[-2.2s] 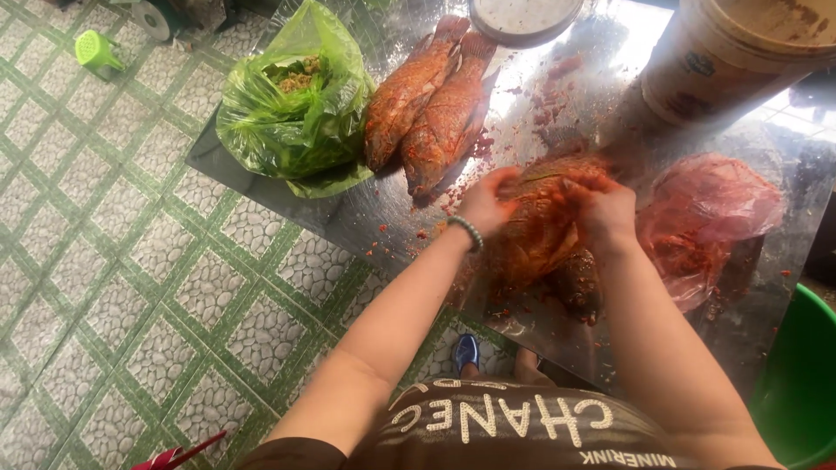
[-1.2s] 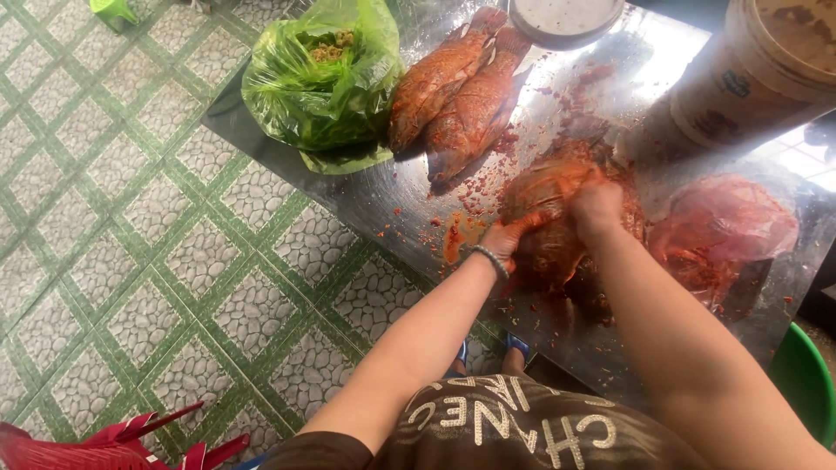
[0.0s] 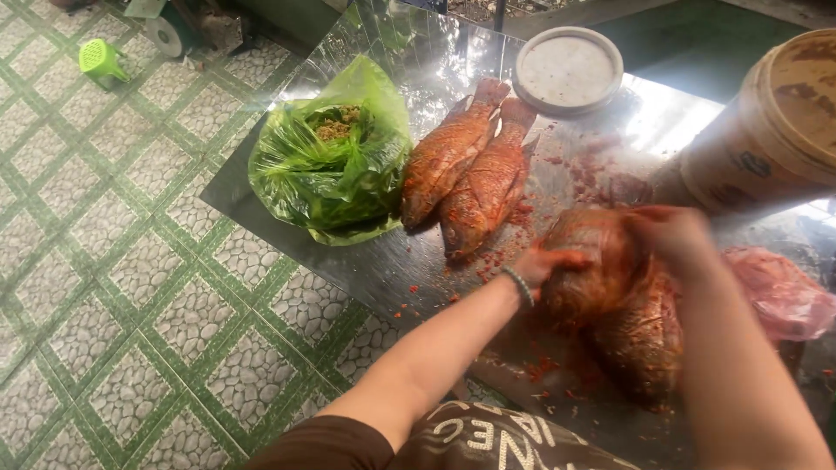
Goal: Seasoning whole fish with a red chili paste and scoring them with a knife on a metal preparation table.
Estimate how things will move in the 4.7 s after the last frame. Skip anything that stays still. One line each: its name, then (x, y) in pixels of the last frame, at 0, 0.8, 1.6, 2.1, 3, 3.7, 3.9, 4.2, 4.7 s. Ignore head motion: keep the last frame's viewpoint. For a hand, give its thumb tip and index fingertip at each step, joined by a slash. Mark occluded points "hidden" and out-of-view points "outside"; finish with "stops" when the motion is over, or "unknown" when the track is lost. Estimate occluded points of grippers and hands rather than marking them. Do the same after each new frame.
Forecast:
chili-coated whole fish: (588, 264) (485, 157) stops
chili-coated whole fish: (643, 333) (616, 274) (635, 281) (581, 206) (505, 158) (523, 171) (519, 175) (532, 183) (618, 231)
left hand: (581, 258)/(587, 237) (558, 243)/(530, 194) (633, 313)/(603, 297) (575, 245)/(549, 207) (508, 186)/(492, 145) (512, 200)/(503, 165) (508, 203)/(499, 168) (521, 210)/(510, 176) (583, 242)/(576, 203)
right hand: (628, 222)/(629, 217) (626, 306)/(647, 298) (650, 317)/(647, 303) (647, 175)/(652, 162) (575, 249)/(568, 227) (479, 280)/(481, 265) (450, 324)/(445, 303) (441, 267)/(435, 255) (624, 299)/(646, 279)

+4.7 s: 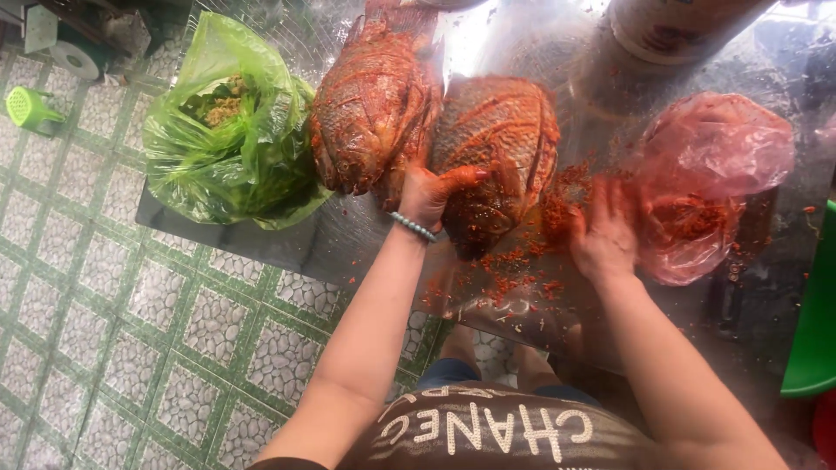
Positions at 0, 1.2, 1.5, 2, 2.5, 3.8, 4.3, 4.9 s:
chili-coated whole fish: (494, 157) (472, 182) (478, 172) (477, 156) (472, 154) (506, 178) (509, 166) (511, 151)
left hand: (476, 177)/(461, 132) (468, 233)/(444, 190) (473, 229)/(448, 187) (502, 241)/(488, 169) (495, 183)/(476, 156) (478, 176)/(476, 169) (508, 170)/(518, 173) (511, 167)/(504, 173)
right hand: (566, 211)/(584, 180) (485, 137)/(482, 127) (491, 196)/(499, 161) (509, 146)/(518, 145) (599, 84)/(574, 104) (492, 177)/(487, 160) (533, 247)/(521, 241) (612, 150)/(611, 169)

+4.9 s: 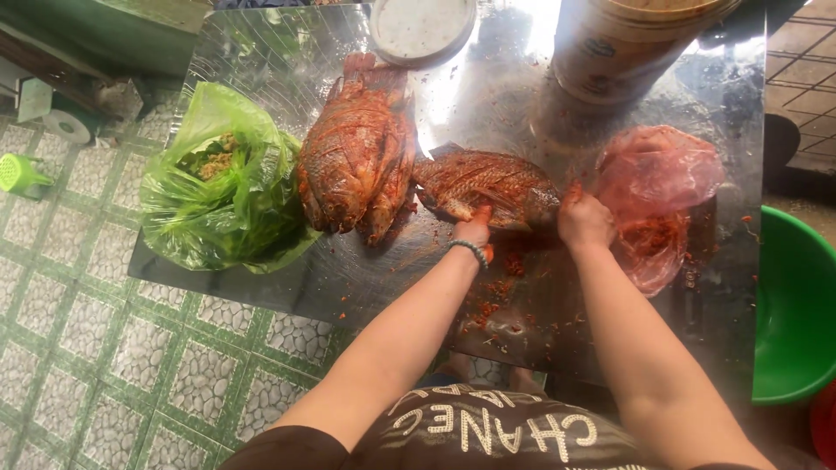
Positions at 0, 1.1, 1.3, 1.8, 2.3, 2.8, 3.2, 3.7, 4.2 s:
chili-coated whole fish: (486, 187) (408, 156) (424, 154) (441, 120) stops
pink plastic bag of chili paste: (656, 198) (656, 198) (656, 198) (656, 198) (656, 198) (622, 173) (678, 99) (638, 137) (621, 148)
left hand: (489, 202)/(484, 208) (406, 116)/(398, 113) (404, 130)/(383, 115) (475, 163)/(460, 124) (550, 213)/(540, 187) (601, 100)/(602, 99) (688, 63)/(695, 26) (607, 112)/(610, 100) (572, 120)/(575, 120)
right hand: (574, 183)/(577, 200) (565, 233)/(558, 222) (560, 220)/(559, 210) (568, 231)/(565, 212) (649, 205)/(665, 194) (664, 236)/(710, 213) (700, 71)/(682, 54) (638, 157)/(656, 114) (640, 140)/(635, 117)

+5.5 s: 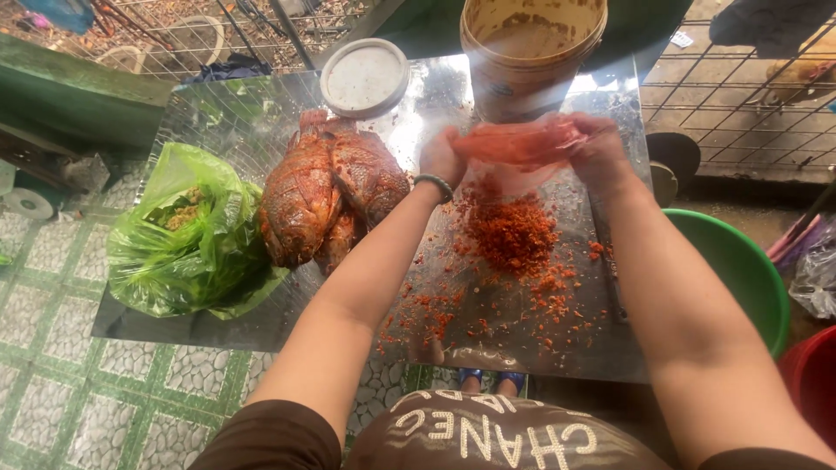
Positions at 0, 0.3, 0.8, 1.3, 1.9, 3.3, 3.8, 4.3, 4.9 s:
pink plastic bag of chili paste: (516, 150) (515, 142) (542, 148) (535, 131) outside hidden hidden hidden hidden
dark grey whole fish: outside outside outside outside outside outside outside outside (834, 360)
left hand: (460, 141)/(461, 142) (473, 113)/(471, 104) (506, 166)/(503, 163) (493, 147)/(497, 131) outside (699, 336)/(689, 331) (691, 347)/(685, 351) (715, 370)/(711, 377) (757, 350)/(749, 352)
right hand: (557, 128)/(548, 124) (547, 132)/(544, 132) (540, 134)/(530, 127) (565, 118)/(553, 118) (803, 324)/(814, 295) outside (800, 391)/(797, 394) (749, 358)/(753, 370) (778, 397)/(793, 405)

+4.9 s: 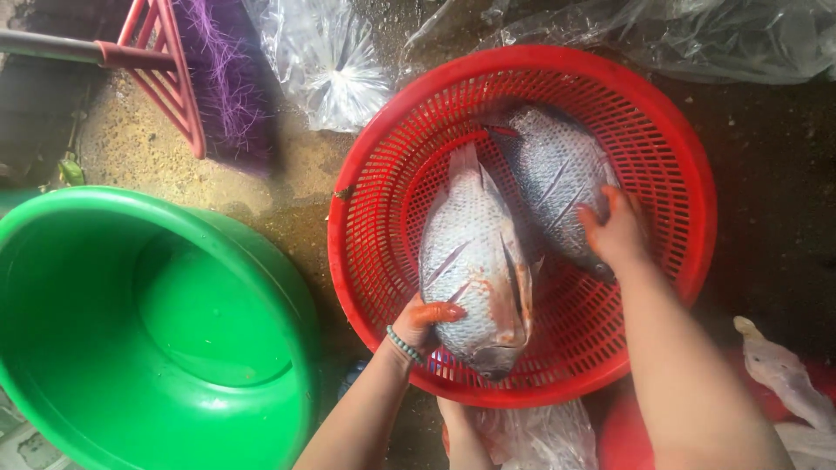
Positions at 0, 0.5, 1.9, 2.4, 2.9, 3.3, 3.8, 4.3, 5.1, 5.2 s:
pale silver whole fish: (473, 272) (410, 386) hidden outside outside outside outside outside stops
dark grey whole fish: (564, 185) (535, 226) hidden hidden hidden outside outside outside outside outside
left hand: (456, 315)/(467, 282) (405, 407)/(418, 368) unknown
right hand: (577, 210)/(604, 190) (522, 249)/(568, 231) unknown

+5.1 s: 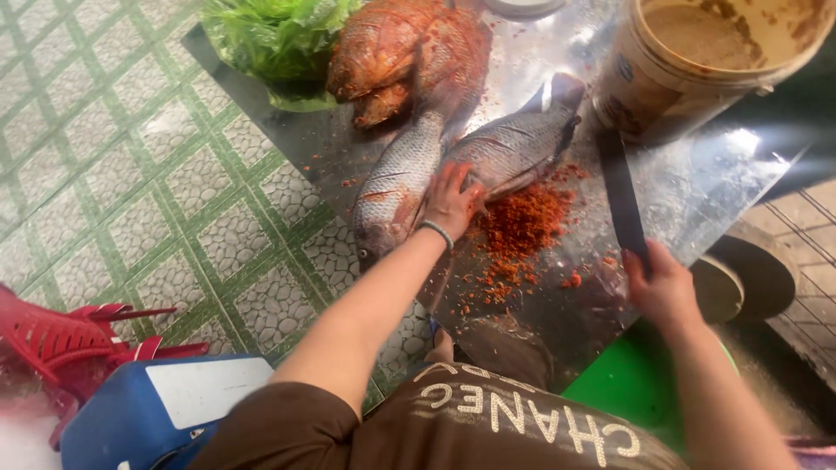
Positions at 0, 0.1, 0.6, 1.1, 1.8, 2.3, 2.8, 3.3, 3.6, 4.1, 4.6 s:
dark grey whole fish: (512, 148) (518, 156) (550, 153) (541, 150) (551, 146) (545, 155) (543, 155) (539, 149) (542, 158) (559, 125) (528, 152)
dark-bladed kitchen knife: (624, 206) (593, 183) (540, 169) (594, 192) (605, 129) (573, 147) (609, 154) (550, 115) (621, 163) (702, 171) (596, 178)
left hand: (467, 198)/(489, 186) (478, 204)/(488, 193) (503, 217)/(511, 199) (498, 215)/(508, 199) (532, 210)/(544, 157) (519, 216)/(534, 169) (521, 216)/(533, 171) (522, 215)/(531, 166) (521, 211)/(531, 163) (526, 144)/(527, 115) (507, 140)/(507, 119)
right hand: (624, 260)/(633, 242) (622, 234)/(626, 214) (592, 179)/(594, 181) (645, 206)/(647, 207) (648, 161)/(651, 155) (617, 166)/(619, 161) (655, 185)/(658, 181) (587, 135)/(588, 133) (664, 183)/(668, 175) (706, 223)/(710, 230) (594, 223)/(603, 224)

